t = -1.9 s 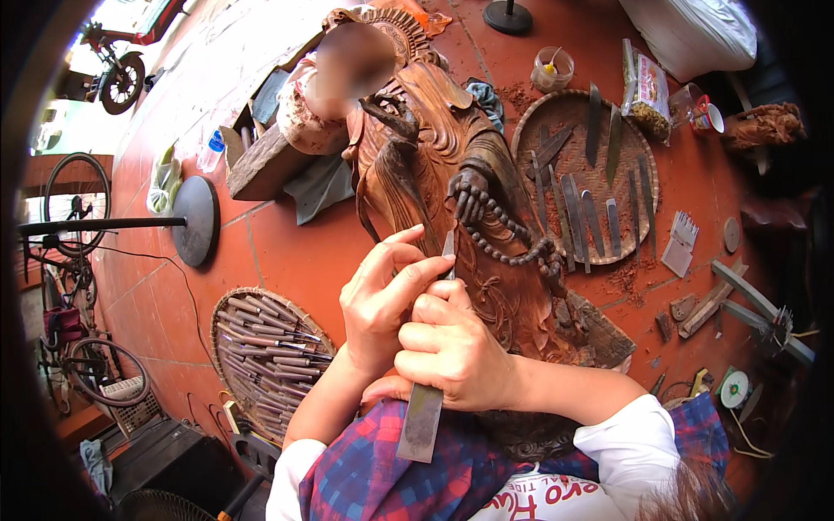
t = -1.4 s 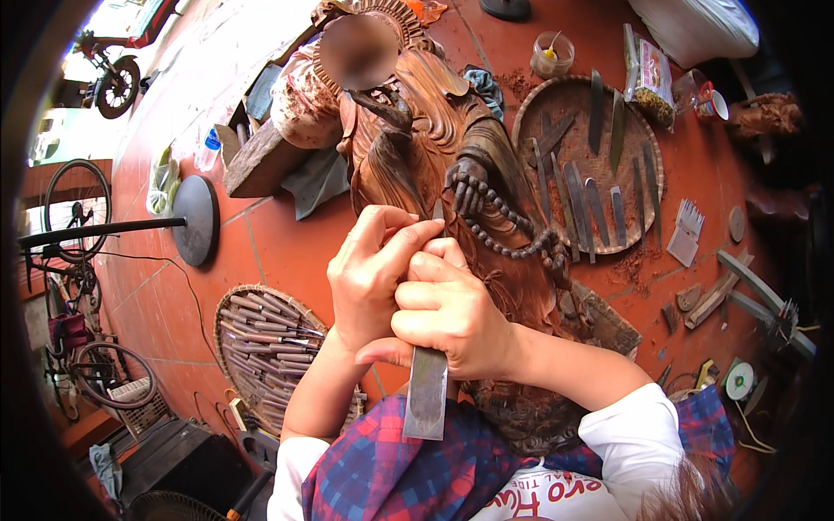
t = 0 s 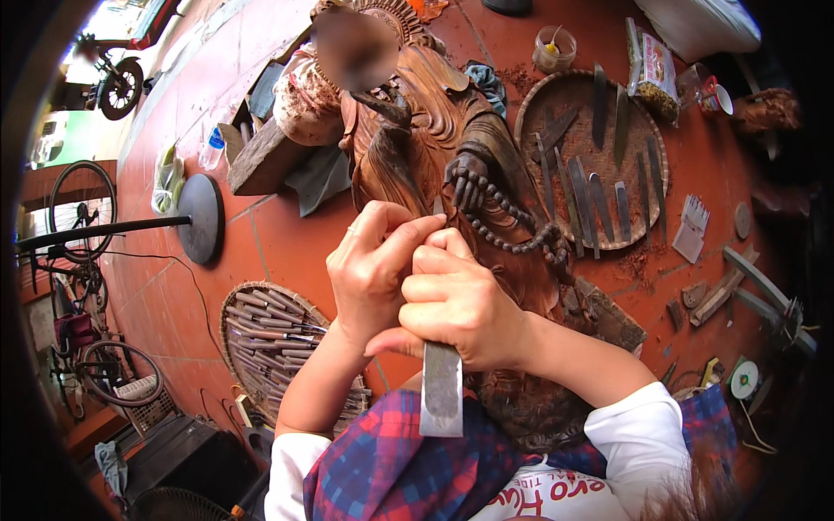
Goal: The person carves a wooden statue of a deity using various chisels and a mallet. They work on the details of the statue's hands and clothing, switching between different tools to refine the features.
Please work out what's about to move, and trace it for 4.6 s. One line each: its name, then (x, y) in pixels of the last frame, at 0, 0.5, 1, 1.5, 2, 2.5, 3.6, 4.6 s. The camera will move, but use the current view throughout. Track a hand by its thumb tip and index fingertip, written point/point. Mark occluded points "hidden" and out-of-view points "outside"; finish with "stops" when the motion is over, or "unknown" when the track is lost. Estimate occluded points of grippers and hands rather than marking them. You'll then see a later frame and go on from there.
wide flat steel chisel with square end: (440, 332) (455, 346) (467, 346) (381, 338) (620, 199) hidden hidden hidden
dark steel scraper blade with rounded end: (623, 211) (623, 211) (623, 211) (623, 211) (623, 211) (623, 211) (622, 186) (645, 234)
left hand: (433, 255)/(436, 219) (438, 265)/(440, 231) (441, 268)/(444, 244) (422, 280)/(430, 240) (412, 270)/(385, 218) (401, 270)/(384, 226) (409, 277)/(399, 238) (415, 277)/(413, 246)
right hand: (383, 356)/(427, 332) (390, 362)/(441, 344) (405, 378)/(456, 352) (377, 375)/(367, 360) (622, 205)/(622, 199) (603, 213)/(613, 212) (621, 200)/(626, 199) (642, 227)/(653, 223)

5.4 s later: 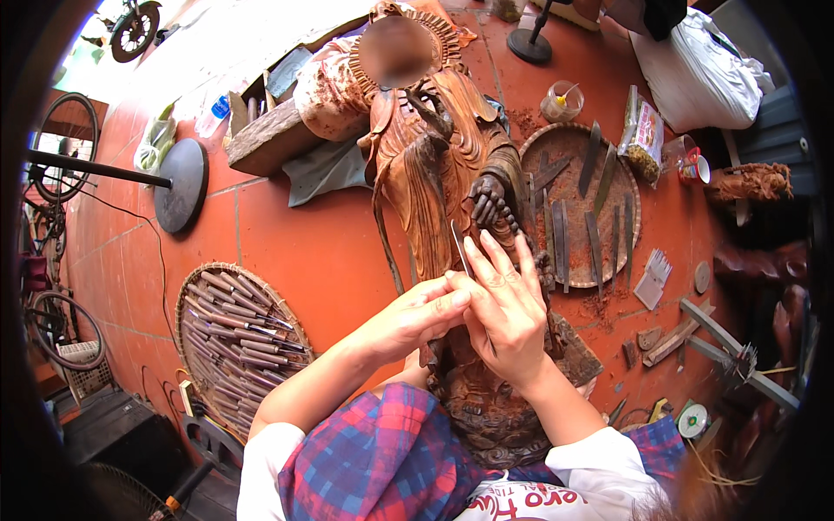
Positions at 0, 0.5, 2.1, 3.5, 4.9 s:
dark steel scraper blade with rounded end: (464, 260) (464, 249) (461, 254) (482, 268) (458, 265)
left hand: (457, 288)/(489, 290) (452, 267)/(492, 271) (436, 268)/(479, 273) (465, 258)/(507, 260) (436, 275)/(482, 278)
right hand: (462, 301)/(456, 268) (469, 278)/(457, 254) (456, 289)/(455, 266) (472, 283)/(469, 261) (457, 294)/(456, 277)

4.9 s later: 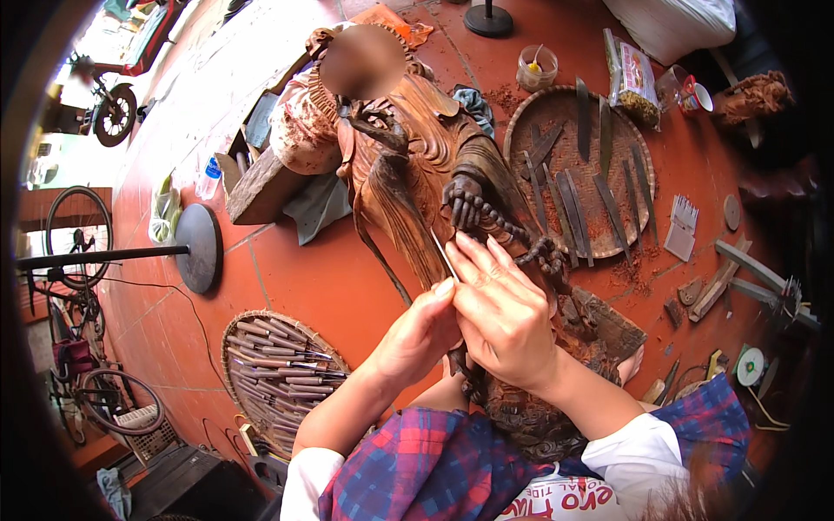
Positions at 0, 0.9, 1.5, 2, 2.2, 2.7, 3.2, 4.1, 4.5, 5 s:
dark steel scraper blade with rounded end: (452, 274) (520, 283) (491, 279) (487, 272) (503, 269) (490, 271) (525, 341) (513, 199) (489, 197) (488, 195)
left hand: (433, 288)/(483, 279) (447, 325)/(441, 293) (458, 322)/(440, 270) (477, 304)/(460, 249) (481, 302)/(468, 248) (475, 304)/(458, 250) (470, 330)/(457, 292) (531, 362)/(536, 272) (530, 342)/(522, 248) (531, 338)/(520, 241)
right hand: (458, 303)/(454, 286) (491, 273)/(498, 262) (479, 287)/(470, 264) (477, 272)/(464, 251) (484, 271)/(474, 253) (475, 275)/(467, 252) (495, 344)/(473, 319) (483, 194)/(469, 189) (465, 197)/(456, 192) (467, 194)/(457, 188)

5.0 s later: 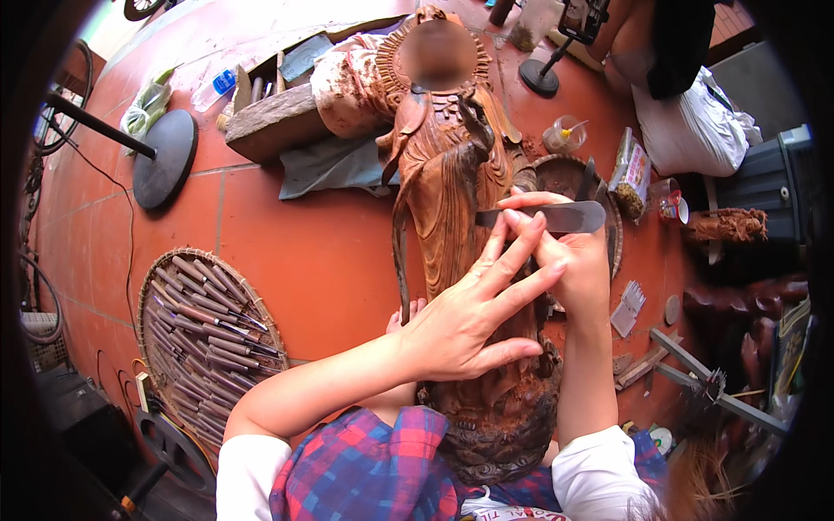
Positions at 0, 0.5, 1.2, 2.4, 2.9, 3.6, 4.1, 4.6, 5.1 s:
left hand: (536, 351)/(562, 263) (532, 348)/(561, 262) (530, 356)/(556, 269) (524, 358)/(550, 268) (519, 362)/(544, 269) (524, 341)/(545, 251) (527, 364)/(561, 276) (527, 366)/(555, 272) (533, 361)/(560, 265)

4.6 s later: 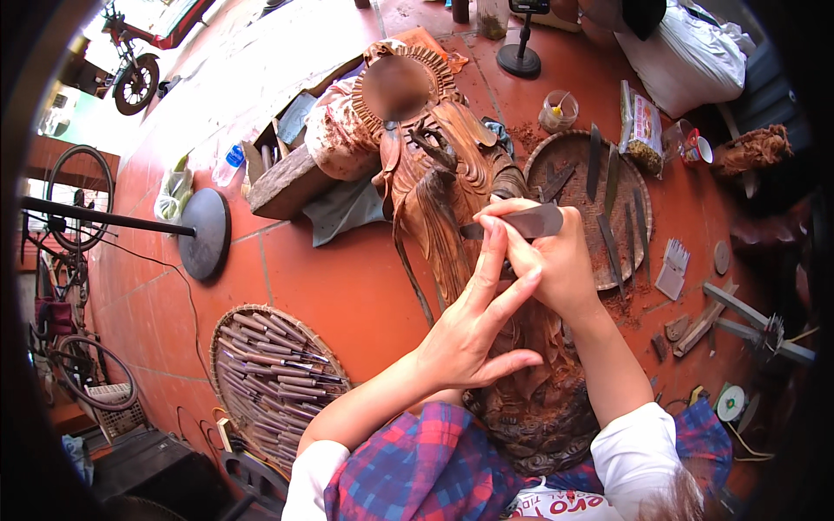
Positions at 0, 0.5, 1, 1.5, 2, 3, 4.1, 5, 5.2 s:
dark steel scraper blade with rounded end: (513, 225) (513, 212) (511, 219) (512, 222) (517, 205) (514, 221) (517, 209) (509, 205) (511, 215)
left hand: (539, 360)/(540, 268) (544, 355)/(541, 261) (541, 361)/(539, 266) (541, 361)/(538, 264) (543, 348)/(538, 251) unknown

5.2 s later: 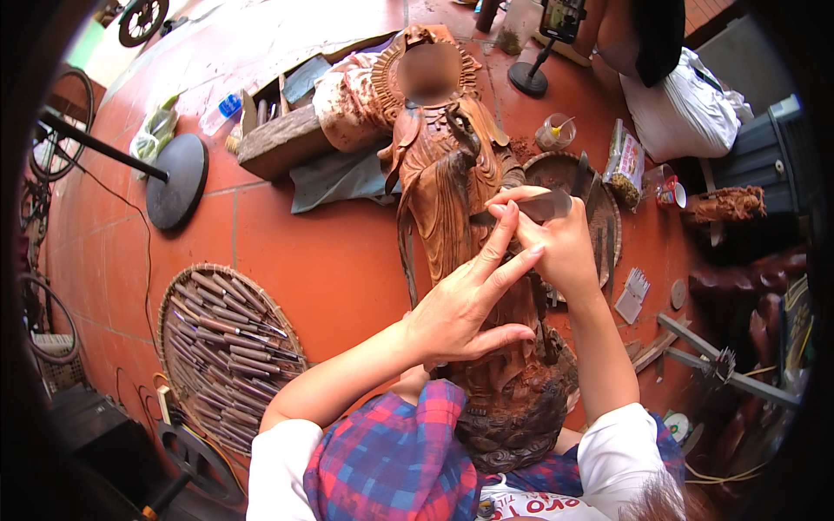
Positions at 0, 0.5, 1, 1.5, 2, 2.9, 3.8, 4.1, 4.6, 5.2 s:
dark steel scraper blade with rounded end: (524, 211) (521, 283) (477, 279) (483, 270) (519, 253) (513, 254) (558, 245) (548, 219) (527, 204) (526, 202)
left hand: (531, 340)/(542, 247) (462, 290)/(471, 289) (464, 260)/(491, 261) (468, 243)/(500, 233) (488, 228)/(521, 221) (489, 231)/(527, 229) (496, 301)/(502, 272) (514, 357)/(537, 288) (532, 328)/(545, 243) (522, 326)/(531, 235)
right hand: (506, 209)/(500, 207) (497, 273)/(520, 260) (481, 274)/(481, 244) (483, 257)/(485, 234) (499, 243)/(496, 218) (506, 246)/(495, 221) (530, 243)/(532, 222) (520, 211)/(523, 203) (504, 211)/(496, 206) (501, 206)/(496, 204)

